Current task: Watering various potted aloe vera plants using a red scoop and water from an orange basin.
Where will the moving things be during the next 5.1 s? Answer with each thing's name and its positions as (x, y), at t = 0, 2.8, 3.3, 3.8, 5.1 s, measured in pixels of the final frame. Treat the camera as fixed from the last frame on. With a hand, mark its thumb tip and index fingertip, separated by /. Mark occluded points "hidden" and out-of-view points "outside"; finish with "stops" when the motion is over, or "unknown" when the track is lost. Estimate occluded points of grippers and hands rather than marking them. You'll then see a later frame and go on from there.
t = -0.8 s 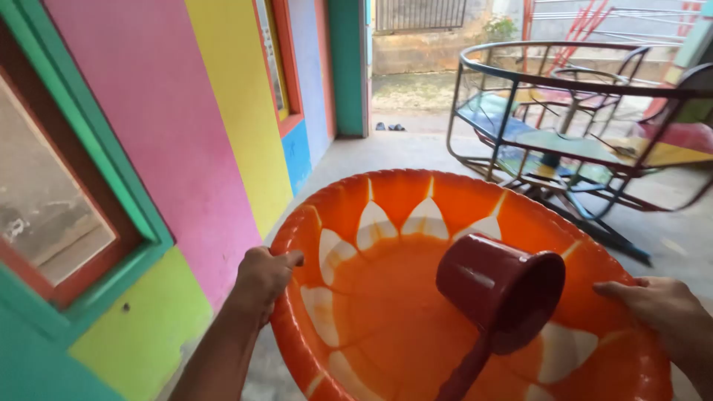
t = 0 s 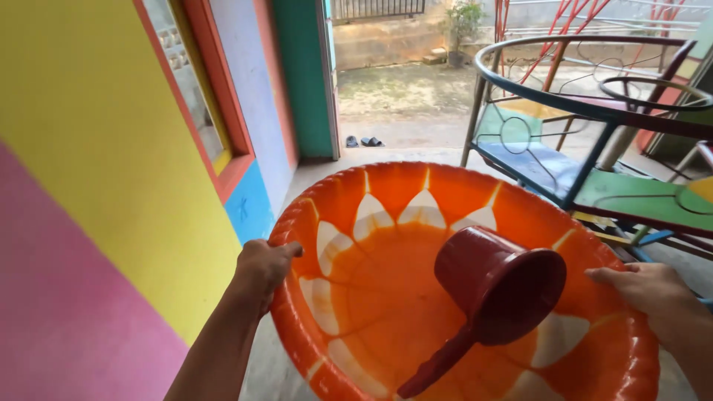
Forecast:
orange plastic basin: (457, 299) (448, 83) (467, 95) (470, 90) (457, 90)
red plastic scoop: (499, 285) (460, 80) (474, 96) (475, 90) (456, 90)
left hand: (301, 248)/(292, 257) (406, 65)/(405, 69) (417, 64)/(416, 67) (437, 61)/(437, 63) (453, 59)/(453, 63)

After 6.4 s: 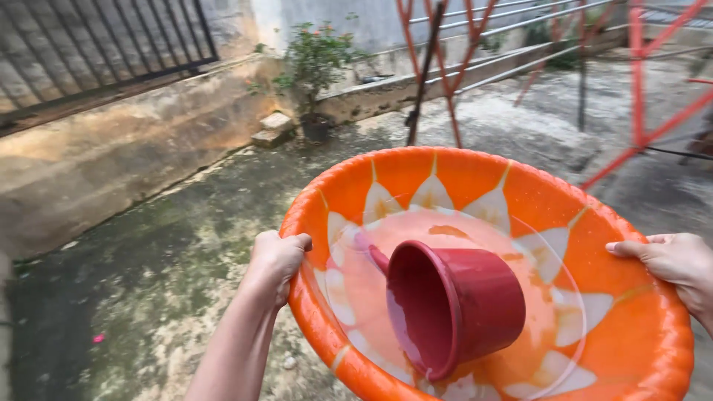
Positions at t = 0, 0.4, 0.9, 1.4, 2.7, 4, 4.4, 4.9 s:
orange plastic basin: (481, 285) (365, 181) (321, 117) (288, 76) (258, 3) (314, 26) (318, 28) (308, 15)
red plastic scoop: (453, 309) (380, 246) (335, 177) (302, 132) (283, 82) (329, 102) (332, 106) (334, 87)
left hand: (311, 240)/(310, 244) (257, 199)/(256, 206) (241, 151)/(240, 156) (228, 104)/(227, 111) (242, 62)/(240, 67) (304, 93)/(301, 96) (308, 97)/(296, 99) (328, 87)/(326, 86)
right hand: (612, 247)/(611, 255) (491, 179)/(492, 186) (425, 125)/(429, 132) (385, 96)/(387, 102) (351, 62)/(355, 65) (389, 89)/(392, 92) (395, 95)/(403, 100) (396, 91)/(415, 84)

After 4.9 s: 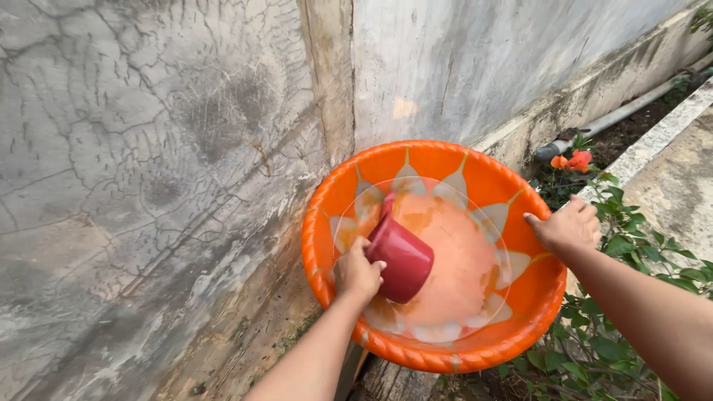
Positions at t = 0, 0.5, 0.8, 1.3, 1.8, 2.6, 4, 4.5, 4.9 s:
red plastic scoop: (398, 260) (396, 261) (415, 258) (422, 216) (440, 224) (478, 182) outside outside outside
left hand: (382, 263)/(370, 250) (371, 267)/(385, 265) (373, 264)/(385, 264) (352, 257)/(333, 218) (362, 313)/(304, 321) (352, 299)/(333, 301) (567, 187)/(571, 203) (561, 152)/(561, 156) (575, 150)/(572, 155)
right hand: (525, 215)/(574, 199) (466, 263)/(457, 211) (465, 269)/(468, 248) (467, 241)/(484, 257) (464, 253)/(483, 250) (556, 200)/(544, 219) outside outside outside

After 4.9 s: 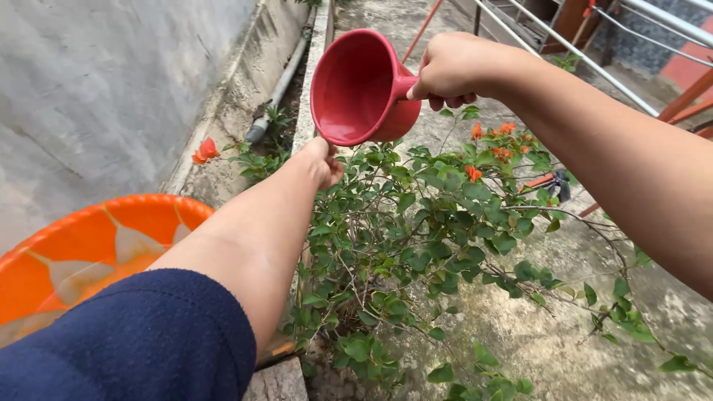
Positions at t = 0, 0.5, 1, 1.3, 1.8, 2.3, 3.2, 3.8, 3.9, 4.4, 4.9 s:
red plastic scoop: (363, 89) (366, 84) (394, 91) (390, 80) (380, 95) (380, 104) (376, 115) (355, 145) (351, 146) (343, 162) (347, 158)
left hand: (330, 144)/(328, 150) (334, 144)/(341, 155) (344, 156)/(350, 159) (347, 146)/(349, 150) (342, 152)/(348, 161) (340, 170)/(343, 170) (352, 177)/(351, 184) (332, 203)/(329, 212) stops
right hand: (415, 97)/(441, 107) (419, 91)/(446, 102) (450, 95)/(477, 104) (445, 88)/(471, 100) (442, 104)/(466, 114) (440, 116)/(458, 123) (440, 125)/(457, 125) (416, 154)/(429, 148) (414, 157)/(426, 150) (397, 180)/(409, 167) (402, 182)/(414, 169)

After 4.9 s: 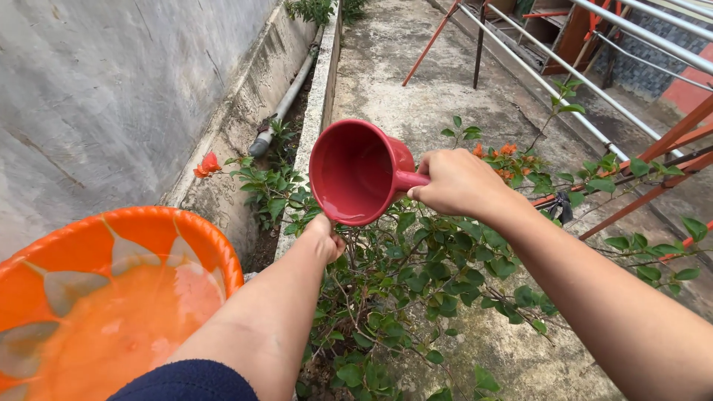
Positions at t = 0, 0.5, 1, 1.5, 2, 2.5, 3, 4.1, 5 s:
red plastic scoop: (359, 172) (378, 127) (375, 90) (397, 66) (424, 94) (380, 126) (339, 139) (340, 152) (354, 136)
left hand: (331, 216)/(331, 225) (344, 177)/(344, 187) (344, 147)/(345, 152) (359, 129)/(365, 133) (397, 157)/(396, 161) (361, 182)/(362, 191) (331, 194)/(328, 203) (337, 209)/(336, 216) (337, 192)/(342, 198)
right hand: (414, 197)/(426, 185) (430, 151)/(438, 147) (420, 110)/(434, 107) (445, 88)/(454, 89) (478, 115)/(488, 102) (440, 143)/(450, 130) (397, 154)/(408, 140) (403, 165)/(412, 149) (417, 154)/(428, 135)

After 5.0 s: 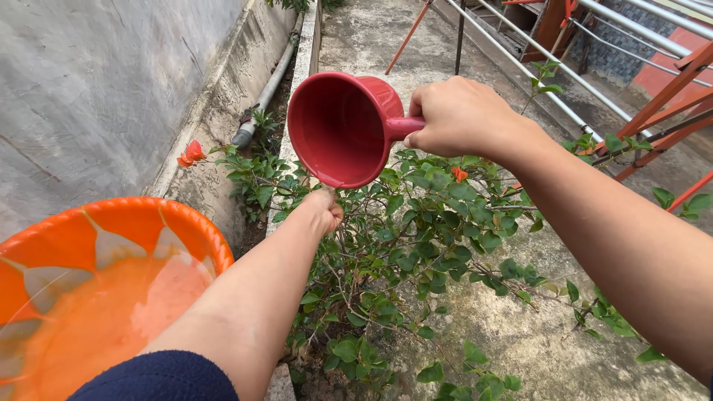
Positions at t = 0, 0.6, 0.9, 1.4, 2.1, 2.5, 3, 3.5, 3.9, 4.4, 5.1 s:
red plastic scoop: (343, 129) (344, 94) (347, 66) (342, 57) (359, 78) (335, 113) (332, 134) (313, 142) (315, 142) (352, 148) (371, 76)
left hand: (327, 186)/(332, 192) (334, 157)/(336, 168) (332, 135)/(337, 140) (319, 130)/(322, 133) (339, 138)/(347, 148) (324, 174)/(327, 182) (324, 193)/(324, 201) (306, 201)/(309, 214) (314, 215)/(317, 221) (344, 204)/(345, 212) (345, 141)/(353, 149)
right hand: (409, 147)/(420, 126) (406, 116)/(415, 100) (408, 90)/(412, 77) (409, 78)/(409, 69) (425, 99)/(431, 85) (404, 131)/(414, 112) (406, 150)/(415, 129) (392, 159)/(400, 138) (394, 166)/(404, 144) (429, 163)/(436, 143) (441, 109)/(453, 87)

